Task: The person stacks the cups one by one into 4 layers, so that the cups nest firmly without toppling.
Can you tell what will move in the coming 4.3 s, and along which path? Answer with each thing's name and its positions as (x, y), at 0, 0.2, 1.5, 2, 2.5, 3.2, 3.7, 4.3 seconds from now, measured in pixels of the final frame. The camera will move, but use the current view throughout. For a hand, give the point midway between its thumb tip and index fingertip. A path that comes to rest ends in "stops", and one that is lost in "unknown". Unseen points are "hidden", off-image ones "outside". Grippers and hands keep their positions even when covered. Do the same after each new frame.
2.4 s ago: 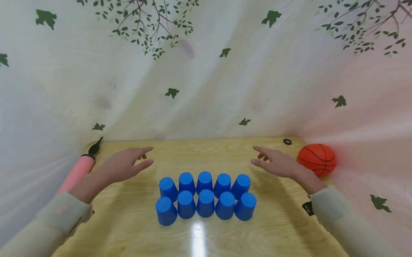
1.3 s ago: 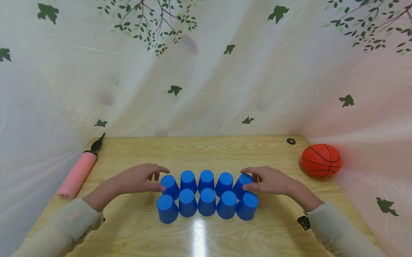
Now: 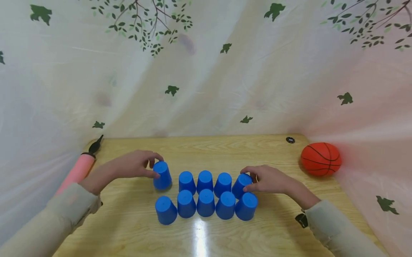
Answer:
blue plastic cup: (162, 176) (165, 165) (205, 159) stops
blue plastic cup: (242, 185) (242, 185) (242, 185) (242, 185) (242, 184) (242, 169) (235, 160) (224, 159)
left hand: (163, 169) (165, 160) (207, 154) (207, 153) (206, 154) (191, 155) (180, 166) (184, 175)
right hand: (243, 182) (243, 183) (243, 182) (243, 182) (243, 181) (243, 164) (236, 155) (225, 154)

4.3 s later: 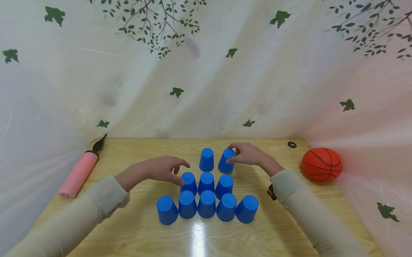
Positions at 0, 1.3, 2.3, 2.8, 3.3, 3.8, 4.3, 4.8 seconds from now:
blue plastic cup: (189, 183) (189, 183) (189, 183) (188, 181) (186, 177) (186, 165) (184, 156) (186, 157)
left hand: (187, 176) (189, 179) (190, 179) (189, 178) (187, 172) (186, 158) (185, 150) (187, 151)
right hand: (227, 156) (222, 157) (220, 156) (220, 157) (221, 156) (225, 156) (230, 162) (225, 178)

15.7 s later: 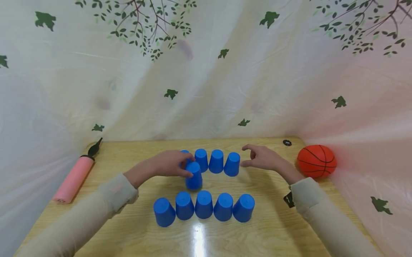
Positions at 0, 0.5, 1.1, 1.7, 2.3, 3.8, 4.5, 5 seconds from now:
blue plastic cup: (194, 176) (187, 159) (185, 148) (188, 144) stops
blue plastic cup: (244, 208) (244, 208) (244, 208) (244, 208) (244, 208) (244, 208) (246, 202) (246, 191)
left hand: (194, 170) (188, 152) (185, 143) (187, 138) (190, 138) (192, 139) (188, 141) (175, 148)
right hand: (242, 157) (252, 160) (247, 191) (245, 200) (244, 202) (244, 204) (246, 198) (247, 187)

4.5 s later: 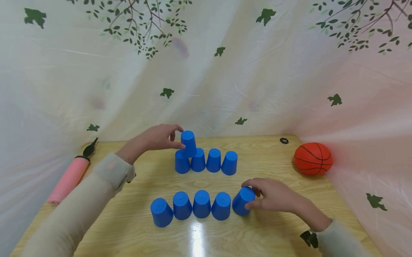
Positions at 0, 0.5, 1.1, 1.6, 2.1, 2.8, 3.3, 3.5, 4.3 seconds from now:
blue plastic cup: (243, 201) (244, 190) (240, 167) (236, 155) (233, 149) (228, 146) stops
left hand: (184, 140) (172, 148) (165, 170) (161, 188) (160, 197) (161, 202) (162, 204) stops
right hand: (244, 197) (244, 186) (241, 164) (237, 151) (233, 144) (228, 141) stops

